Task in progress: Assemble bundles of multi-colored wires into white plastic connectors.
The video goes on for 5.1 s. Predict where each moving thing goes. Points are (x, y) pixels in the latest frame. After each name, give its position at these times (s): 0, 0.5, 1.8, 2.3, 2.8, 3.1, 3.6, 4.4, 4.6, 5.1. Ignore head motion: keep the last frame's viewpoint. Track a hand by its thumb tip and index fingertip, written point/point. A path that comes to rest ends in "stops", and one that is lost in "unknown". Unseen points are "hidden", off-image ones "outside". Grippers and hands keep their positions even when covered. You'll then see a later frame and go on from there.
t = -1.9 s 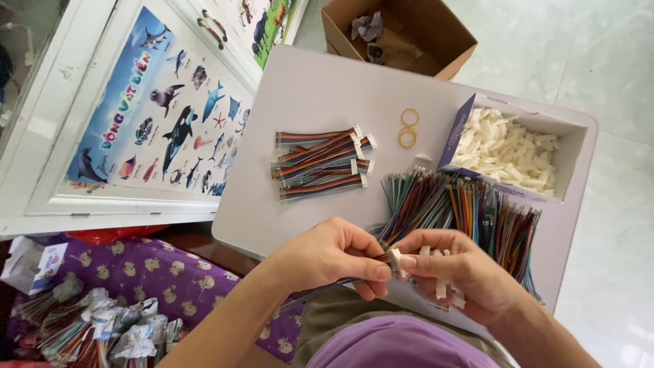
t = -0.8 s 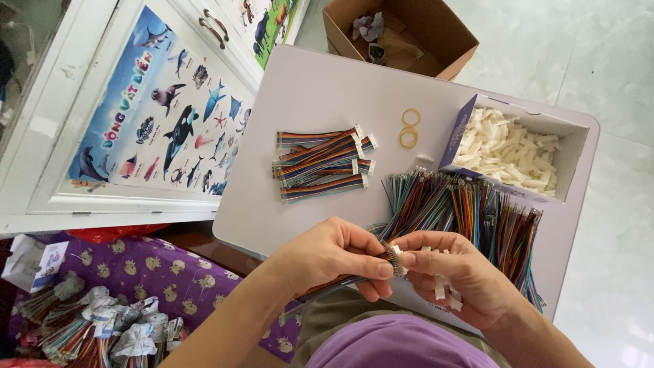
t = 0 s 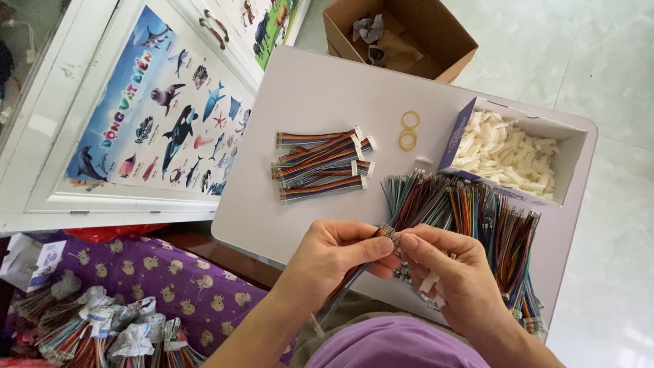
multi-colored ribbon wire: (353, 274) (356, 279) (337, 285) (339, 281) (349, 276) (355, 271) (351, 256) (346, 244) (338, 249) (343, 249)
white plastic connector: hidden hidden (395, 263) (395, 260) (385, 255) (390, 254) (390, 253) (400, 233) (398, 233) (403, 235)
handful of white connectors: (431, 284) (426, 285) (445, 283) (444, 283) (428, 272) (431, 277) (431, 279) (439, 275) (436, 275) (442, 277)
left hand: (387, 242)/(396, 246) (387, 247)/(395, 247) (381, 269)/(383, 277) (382, 268)/(385, 272) (383, 265)/(385, 270) (375, 260)/(379, 274) (380, 258)/(378, 273) (382, 250)/(371, 241) (380, 252)/(375, 244) (383, 253)/(381, 246)
right hand: (412, 239)/(399, 241) (406, 235)/(393, 240) (408, 260)/(390, 252) (407, 258)/(392, 251) (392, 260)/(385, 253) (396, 258)/(389, 251) (392, 255)/(387, 251) (405, 234)/(397, 229) (406, 233)/(399, 229) (410, 236)/(400, 233)

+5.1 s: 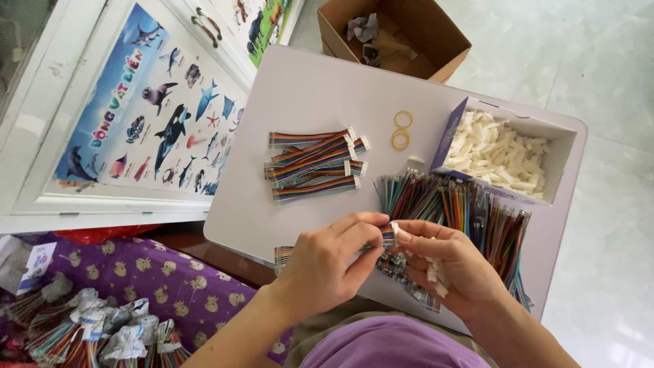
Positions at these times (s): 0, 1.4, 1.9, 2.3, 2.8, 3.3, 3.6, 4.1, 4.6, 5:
multi-colored ribbon wire: (335, 246) (304, 156) stops
white plastic connector: (394, 231) (333, 124) stops
handful of white connectors: (435, 274) (430, 291) (430, 293) (420, 304) (421, 298) (421, 292) (432, 286) (452, 274) (443, 275) (423, 274)
multi-colored ribbon wire: hidden (406, 220) (396, 221) (398, 226) (377, 217) (365, 247) (378, 273) (376, 287) (367, 291) (365, 286)
left hand: (376, 250)/(374, 243) (387, 251)/(380, 254) (369, 242)/(360, 237) (365, 238)/(369, 241) (378, 251)/(391, 250) (355, 198)/(371, 203) (401, 235)/(409, 239) (403, 247)/(412, 255) (399, 252)/(408, 260) (397, 248)/(407, 259)
right hand: (403, 233)/(393, 231) (407, 254)/(399, 271) (404, 257)/(390, 261) (380, 259)/(382, 281) (386, 276)/(390, 292) (393, 305)/(398, 317) (415, 245)/(398, 257) (419, 225)/(397, 237) (406, 228)/(386, 238) (402, 234)/(388, 238)

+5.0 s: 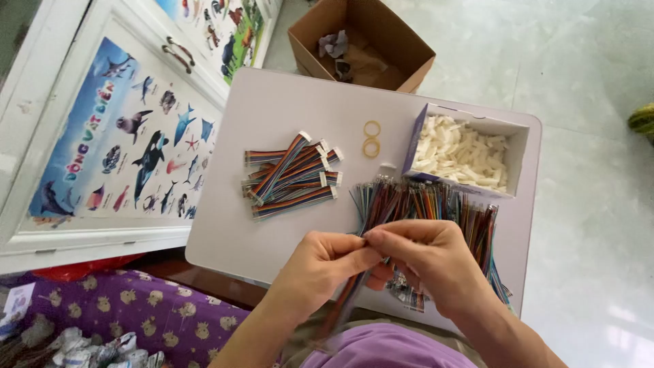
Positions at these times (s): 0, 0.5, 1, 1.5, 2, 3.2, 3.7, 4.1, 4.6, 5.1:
handful of white connectors: (403, 274) (422, 268) (424, 278) (413, 273) (419, 287) (424, 294) (429, 290) (435, 289) (420, 287) (405, 288)
multi-colored ribbon wire: (347, 291) (345, 278) (353, 293) (349, 293) (355, 283) (335, 294) (336, 290) (338, 287) (311, 271) (320, 279)
white plastic connector: hidden hidden hidden hidden (394, 247) (388, 272) (390, 267) (392, 263) (375, 253) (366, 260)
left hand: (375, 250)/(386, 260) (371, 245)/(381, 252) (382, 268)/(391, 277) (381, 265)/(390, 277) (383, 259)/(393, 265) (373, 278)/(375, 289) (376, 271)/(377, 285) (377, 272)/(376, 284) (330, 263)/(326, 269) unknown
right hand: (379, 237)/(368, 241) (416, 225)/(387, 231) (402, 236)/(389, 232) (409, 244)/(382, 237) (403, 246)/(374, 240) (400, 266)/(387, 265) (403, 262)/(389, 261) (401, 262)/(388, 262) (385, 256)/(368, 253) (377, 261)/(359, 255)

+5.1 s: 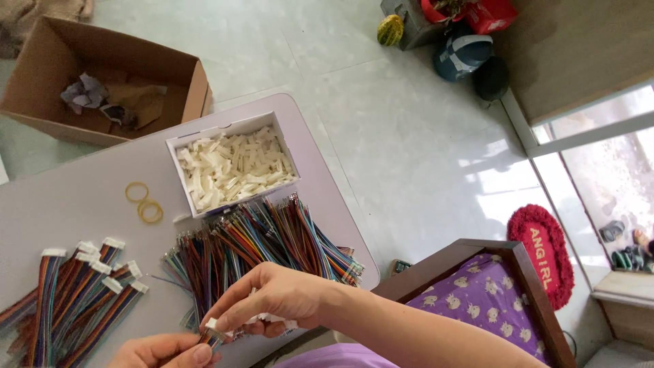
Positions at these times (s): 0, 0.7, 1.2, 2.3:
handful of white connectors: (271, 321) (299, 302) (300, 306) (291, 300)
white plastic connector: (217, 328) (254, 312) (250, 317) (247, 311)
right hand: (223, 324)/(212, 326) (258, 305)/(248, 309) (253, 307)/(244, 310) (248, 307)/(247, 306)

